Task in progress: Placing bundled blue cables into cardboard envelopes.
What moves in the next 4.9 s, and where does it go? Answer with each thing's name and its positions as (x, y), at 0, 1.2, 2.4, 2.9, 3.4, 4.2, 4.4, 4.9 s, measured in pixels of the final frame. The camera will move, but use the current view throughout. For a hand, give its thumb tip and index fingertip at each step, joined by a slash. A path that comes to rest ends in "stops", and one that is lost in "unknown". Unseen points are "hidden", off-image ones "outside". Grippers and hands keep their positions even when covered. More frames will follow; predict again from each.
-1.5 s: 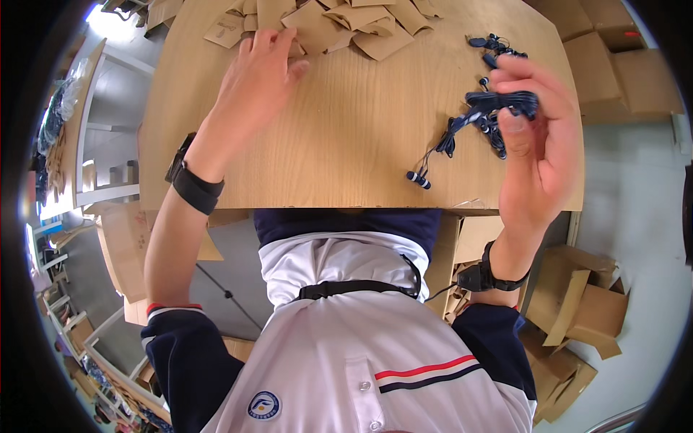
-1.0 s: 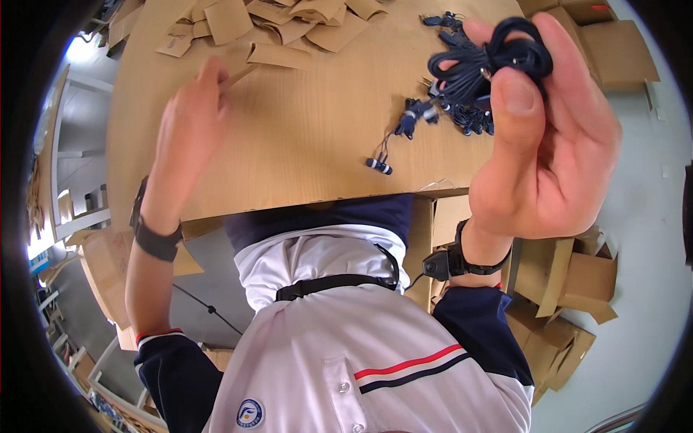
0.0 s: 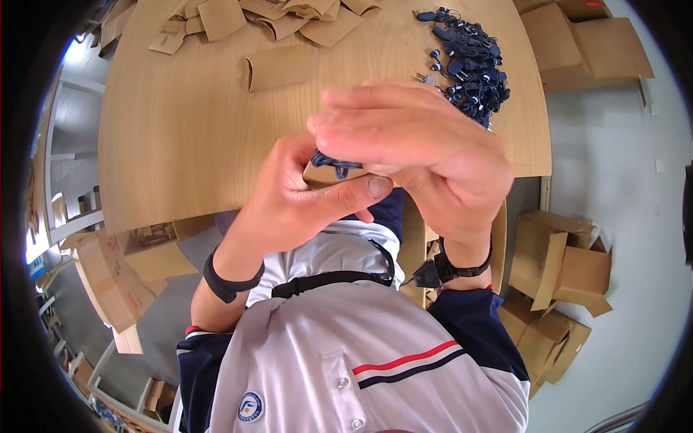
brown cardboard envelope: (330, 174) (363, 84) (358, 172) (358, 162) (377, 165) (389, 127) (347, 168) (341, 105)
left hand: (382, 184)/(381, 167) (313, 80)/(354, 74) (322, 214)/(297, 172) (322, 182)/(289, 179) (331, 150)/(344, 98) (340, 154)/(360, 133) (332, 184)/(361, 107) (333, 106)/(349, 94)
right hand: (375, 160)/(348, 139) (337, 145)/(348, 111) (313, 200)/(309, 220) (327, 176)/(301, 201) (316, 173)/(326, 133) (360, 126)/(366, 81) (366, 139)/(365, 112) (358, 128)/(361, 120)

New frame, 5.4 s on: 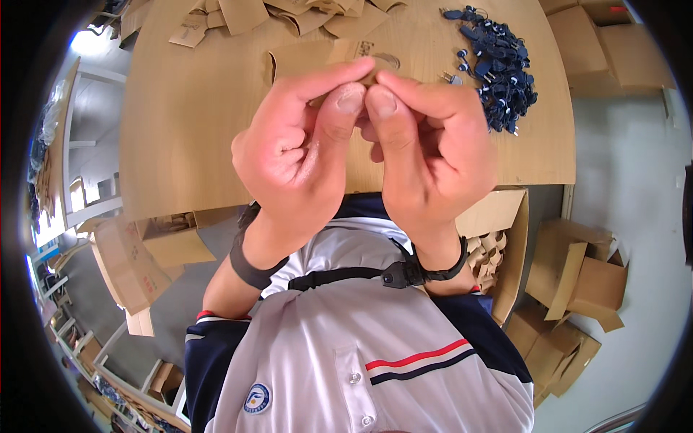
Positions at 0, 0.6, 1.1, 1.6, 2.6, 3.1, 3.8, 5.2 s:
brown cardboard envelope: (366, 63) (405, 198) (414, 246) (486, 178) hidden hidden hidden hidden
bundled blue earphone cable: (429, 114) (429, 114) (429, 114) (429, 114) (429, 114) (419, 125) (424, 89) (457, 115)
brown cardboard envelope: (297, 60) (297, 60) (297, 60) (297, 60) (297, 60) (297, 60) (297, 60) (407, 183)
left hand: (355, 85)/(360, 67) (390, 178)/(394, 178) (406, 256)/(415, 215) (418, 200)/(454, 109) (320, 200)/(334, 132) (424, 147)/(418, 106) (374, 120)/(403, 34) (439, 206)/(438, 180)
right hand: (370, 102)/(387, 84) (384, 225)/(380, 190) (424, 292)/(387, 254) (490, 175)/(489, 146) (455, 76)/(469, 81) (457, 79)/(476, 61) (410, 106)/(419, 81) (496, 131)/(529, 87)

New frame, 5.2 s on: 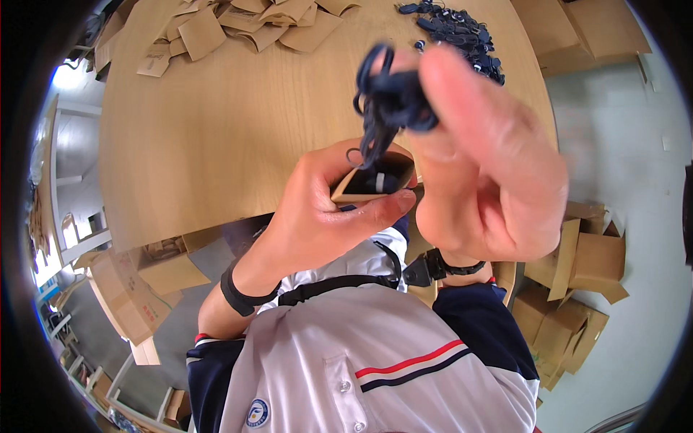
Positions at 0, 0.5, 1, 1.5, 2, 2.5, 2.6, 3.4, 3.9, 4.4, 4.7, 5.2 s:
bundled blue earphone cable: (388, 106) (376, 146) (374, 154) (304, 158) hidden hidden hidden hidden hidden hidden hidden hidden
brown cardboard envelope: (366, 184) (342, 163) (358, 171) (314, 168) (306, 158) (355, 92) (364, 84) (352, 168) (357, 148) (375, 146) (382, 124) (334, 143)
left hand: (402, 203)/(399, 177) (388, 180)/(391, 154) (387, 190)/(384, 173) (345, 182)/(351, 176) (326, 171)/(341, 149) (329, 130)/(323, 92) (341, 135)/(341, 99) (323, 167)/(309, 145) (340, 141)/(314, 113) (362, 198)/(352, 130) (354, 140)/(343, 160) (318, 130)/(336, 90)
right hand: (429, 115)/(447, 57) (415, 132)/(410, 130) (386, 152)/(383, 141) (333, 167)/(310, 148) (336, 177)/(327, 146) (348, 152)/(360, 117) (364, 147)/(371, 121) (318, 198)/(294, 187) (309, 155)/(318, 118) (317, 179)/(312, 130) (340, 142)/(346, 86) (353, 135)/(353, 124)

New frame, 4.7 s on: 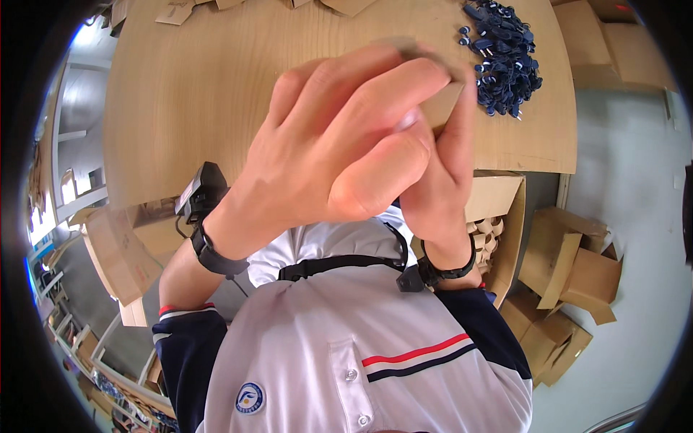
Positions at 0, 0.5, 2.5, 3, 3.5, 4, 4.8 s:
brown cardboard envelope: (439, 103) (376, 115) (460, 210) hidden hidden hidden hidden
bundled blue earphone cable: hidden hidden hidden hidden (484, 46) (577, 73) (545, 35)
left hand: (399, 115)/(398, 134) (362, 97)/(388, 57) (432, 227)/(471, 189) (339, 175)/(356, 102) (329, 193)/(335, 130) (401, 160)/(433, 96) (510, 45)/(510, 39)
right hand: (389, 113)/(403, 54) (397, 110)/(401, 97) (505, 254)/(421, 181) (513, 221)/(535, 221) (487, 50)/(485, 32) (604, 90)/(608, 82) (550, 43)/(552, 25)

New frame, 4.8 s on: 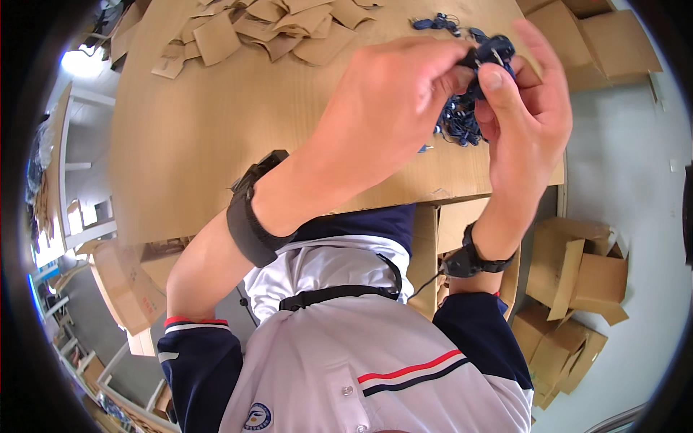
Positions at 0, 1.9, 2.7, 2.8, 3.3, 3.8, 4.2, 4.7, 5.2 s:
bundled blue earphone cable: (489, 56) (408, 169) hidden hidden hidden hidden hidden hidden hidden
brown cardboard envelope: hidden (350, 192) (332, 207) (337, 197) (348, 133) (352, 110) (380, 182) (369, 186) (387, 165)
left hand: (455, 76)/(457, 69) (391, 206)/(386, 182) (363, 216)/(368, 198) (363, 212)/(368, 198) (299, 112)/(374, 92) (337, 168)/(351, 142) (342, 236)/(344, 228) (353, 221)/(339, 216) (387, 226)/(377, 148)
right hand: (494, 64)/(497, 43) (428, 170)/(412, 110) (353, 206)/(334, 192) (352, 203)/(338, 188) (345, 184)/(358, 151) (396, 184)/(393, 148) (374, 234)/(327, 159) (328, 213)/(323, 191) (351, 237)/(346, 209)

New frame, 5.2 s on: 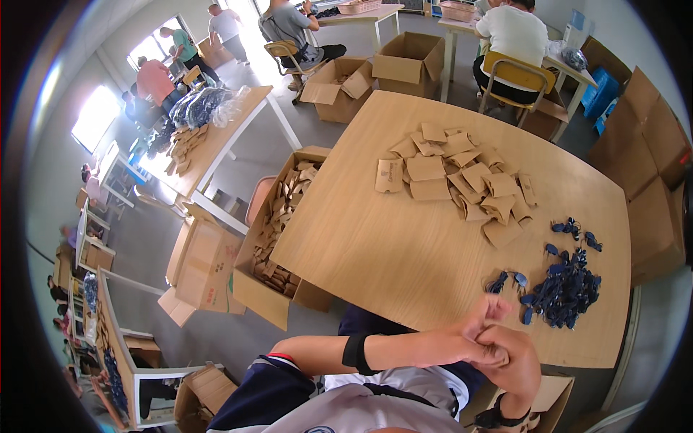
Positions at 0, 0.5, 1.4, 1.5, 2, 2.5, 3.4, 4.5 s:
brown cardboard envelope: (517, 324) (527, 316) (508, 315) (506, 315) (494, 314) (473, 380) (545, 364) hidden
left hand: (500, 357)/(510, 313) (502, 332)/(505, 327) (508, 314)/(518, 306) (503, 304)/(514, 297) (492, 308)/(494, 302) (480, 360)/(485, 364) (483, 387)/(536, 342) (363, 265)/(360, 235)
right hand: (471, 358)/(478, 341) (518, 316)/(523, 293) (512, 322)/(513, 315) (513, 318)/(518, 306) (494, 326)/(508, 303) (459, 392)/(463, 373) (542, 372)/(558, 346) (518, 331)/(519, 326)

